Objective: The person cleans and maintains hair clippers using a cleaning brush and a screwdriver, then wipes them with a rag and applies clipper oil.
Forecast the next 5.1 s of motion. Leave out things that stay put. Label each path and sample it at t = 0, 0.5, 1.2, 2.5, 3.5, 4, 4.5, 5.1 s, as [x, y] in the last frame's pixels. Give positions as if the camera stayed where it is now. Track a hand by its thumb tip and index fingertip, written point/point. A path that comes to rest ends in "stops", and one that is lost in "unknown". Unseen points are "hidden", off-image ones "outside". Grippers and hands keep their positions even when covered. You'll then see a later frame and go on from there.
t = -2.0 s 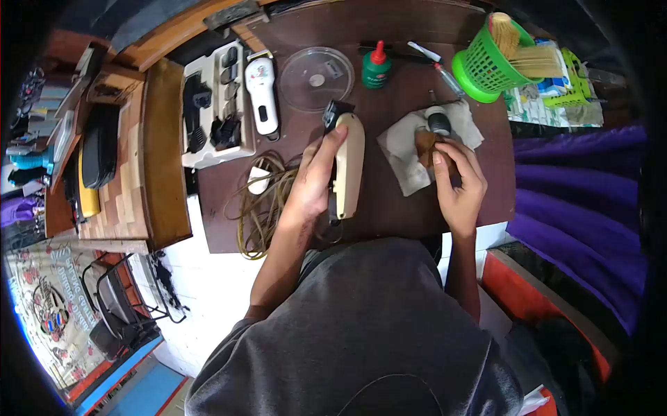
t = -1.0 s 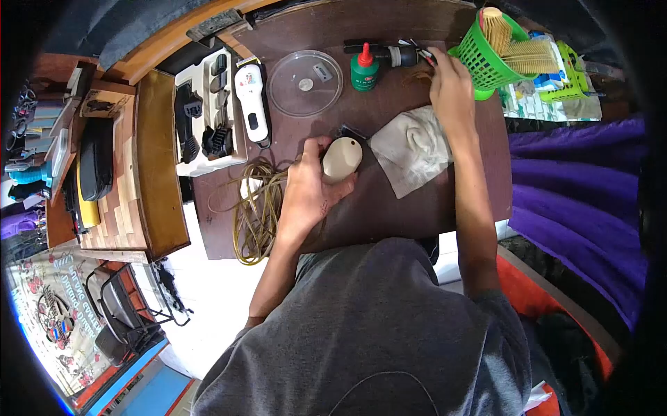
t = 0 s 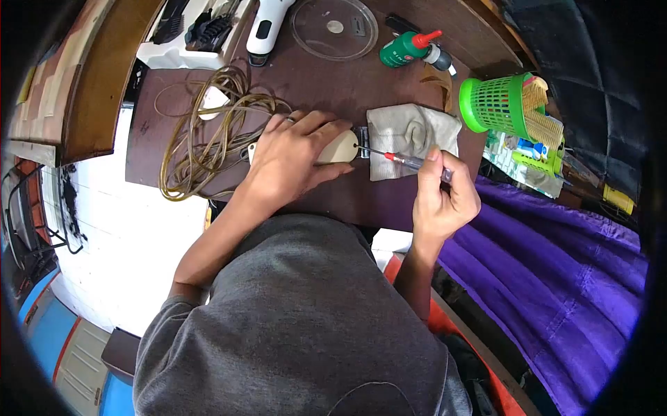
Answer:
cream corded hair clipper: [325, 149] [324, 148] [326, 151] [330, 162] [341, 164] [331, 150] [332, 149] [316, 153]
screwdriver with clear and red handle: [401, 159] [393, 154] [378, 149] [375, 151] [404, 141] [384, 148] [358, 148] [389, 140]
left hand: [343, 167]/[343, 126] [342, 168]/[343, 126] [340, 170]/[335, 126] [355, 153]/[368, 141] [370, 155]/[366, 143] [349, 168]/[338, 126] [344, 167]/[337, 127] [362, 163]/[349, 125]
right hand: [428, 151]/[434, 154] [416, 141]/[425, 143] [378, 133]/[411, 156] [370, 152]/[389, 144] [392, 154]/[416, 142] [378, 157]/[390, 151] [382, 159]/[391, 149] [406, 140]/[395, 133]

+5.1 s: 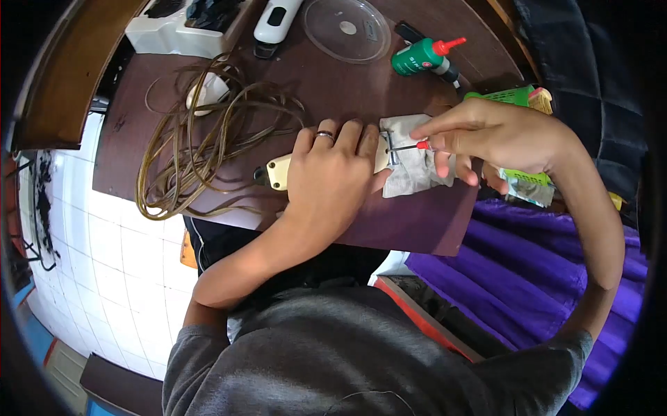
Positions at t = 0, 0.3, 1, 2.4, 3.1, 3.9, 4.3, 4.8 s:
cream corded hair clipper: [328, 163] [334, 165] [333, 163] [339, 162] [349, 158] [343, 159] [334, 157] [363, 148]
screwdriver with clear and red handle: [423, 146] [415, 152] hidden [417, 149] [423, 157] [424, 173] [373, 211] [377, 219]
left hand: [381, 176]/[369, 132] [380, 177]/[370, 131] [384, 175]/[372, 131] [367, 180]/[364, 130] [370, 177]/[364, 130] [369, 173]/[362, 132] [360, 170]/[357, 122] [376, 165]/[367, 117]
right hand: [443, 145]/[422, 141] [427, 161]/[413, 158] [434, 174]/[419, 151] [421, 154]/[394, 116] [425, 166]/[421, 160] [422, 147]/[428, 172] [370, 190]/[378, 166] [373, 210]/[400, 188]

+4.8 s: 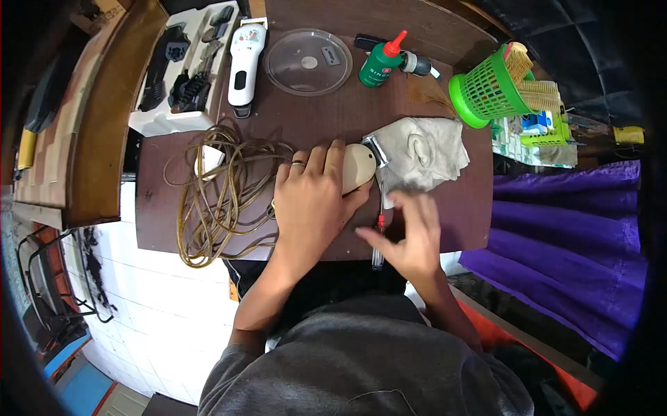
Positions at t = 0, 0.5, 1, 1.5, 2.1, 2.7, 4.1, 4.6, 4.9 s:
cream corded hair clipper: [344, 172] [348, 170] [349, 170] [347, 170] [347, 172] [347, 172] hidden [344, 170] [312, 185]
screwdriver with clear and red handle: [379, 231] [486, 269] [504, 376] [466, 254] [416, 164] [412, 164] [371, 155] [383, 154] [394, 154]
right hand: [376, 223]/[394, 197] [473, 294]/[484, 288] [470, 311]/[474, 299] [445, 288]/[441, 267] [426, 171]/[416, 155] [426, 169]/[412, 154] [391, 149]/[400, 151] [397, 160]/[397, 155] [356, 172]/[353, 145]

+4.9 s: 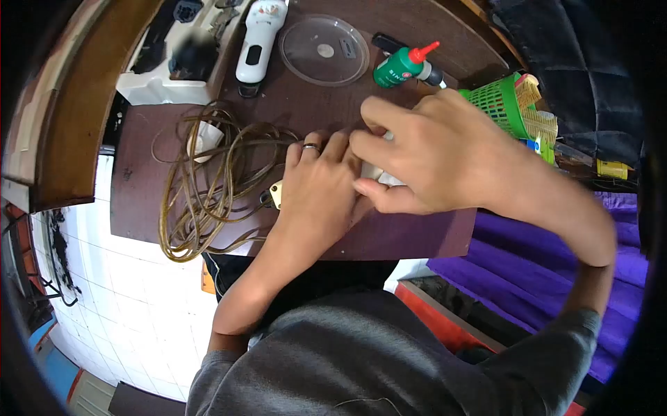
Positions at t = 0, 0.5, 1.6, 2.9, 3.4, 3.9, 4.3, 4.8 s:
cream corded hair clipper: [318, 181] [373, 181] [358, 184] [379, 190] [382, 188] [393, 186] [378, 181] [377, 182]
screwdriver with clear and red handle: [417, 162] [439, 164] hidden [439, 155] [453, 145] [469, 141] [454, 142] [437, 143]
left hand: [357, 182]/[355, 151] [400, 167]/[404, 149] [375, 148]/[382, 151] [405, 157]/[408, 149] [408, 154]/[410, 136] [414, 169]/[420, 146] [403, 150]/[411, 124] [407, 139]/[418, 124]
right hand: [380, 176]/[383, 148] [442, 134]/[466, 147] [447, 155]/[455, 161] [446, 151]/[450, 144] [451, 159]/[452, 134] [462, 152]/[467, 135] [454, 141]/[458, 120] [457, 136]/[460, 105]

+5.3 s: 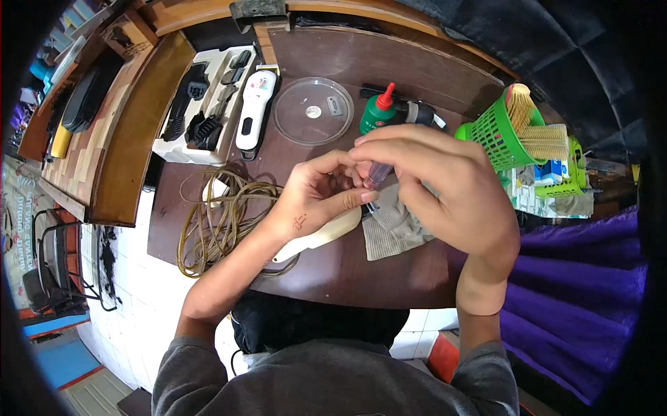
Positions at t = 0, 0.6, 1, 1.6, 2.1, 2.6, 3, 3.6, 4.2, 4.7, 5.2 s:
cream corded hair clipper: [324, 232] [321, 233] [321, 232] [318, 231] [319, 231] [318, 232] [318, 233] [318, 229] [335, 224] [342, 217] [340, 217]
screwdriver with clear and red handle: [375, 177] [379, 172] [380, 183] [371, 184] [371, 187] [369, 197] [365, 203] [383, 195] [433, 141] [415, 147] [411, 146]
left hand: [368, 195]/[373, 170] [375, 202]/[375, 180] [374, 203]/[373, 180] [354, 221]/[353, 200] [353, 213]/[355, 200] [355, 213]/[353, 200] [352, 213]/[351, 197] [352, 235]/[355, 200] [358, 214]/[357, 204] [359, 212]/[351, 200] [362, 207]/[354, 201]
right hand: [403, 176]/[363, 147] [393, 167]/[386, 140] [400, 167]/[393, 147] [382, 188]/[373, 159] [380, 179]/[363, 147] [375, 192]/[355, 156] [375, 198]/[360, 162] [401, 196]/[395, 160] [451, 105]/[446, 105] [433, 125]/[428, 126] [432, 124]/[426, 128]

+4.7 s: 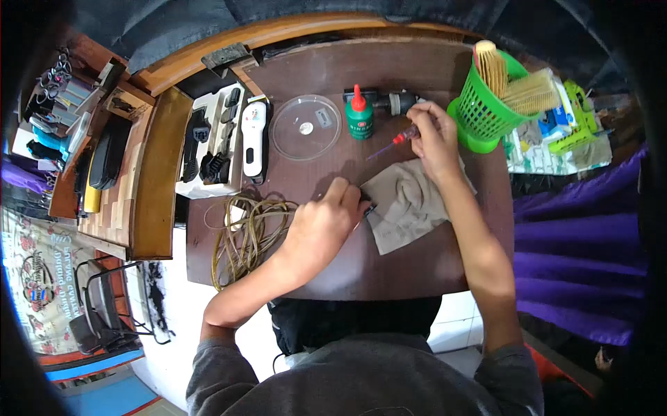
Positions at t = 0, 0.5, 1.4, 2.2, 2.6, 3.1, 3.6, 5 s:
cream corded hair clipper: [349, 218] [347, 218] [326, 227] [329, 222] [318, 233] [318, 234] [323, 236] [336, 217]
screwdriver with clear and red handle: [401, 137] [396, 137] [389, 151] [359, 165] [287, 240] [277, 248] [239, 276] [268, 269]
left hand: [357, 210]/[347, 200] [358, 205]/[348, 202] [321, 142]/[312, 138] [302, 261]/[284, 240] stops
right hand: [412, 111]/[409, 113] [410, 110]/[406, 116] [395, 118]/[397, 118] [383, 125]/[360, 115] [284, 190]/[300, 237] [265, 210]/[289, 247] [218, 257]/[233, 253] [273, 272]/[284, 270]

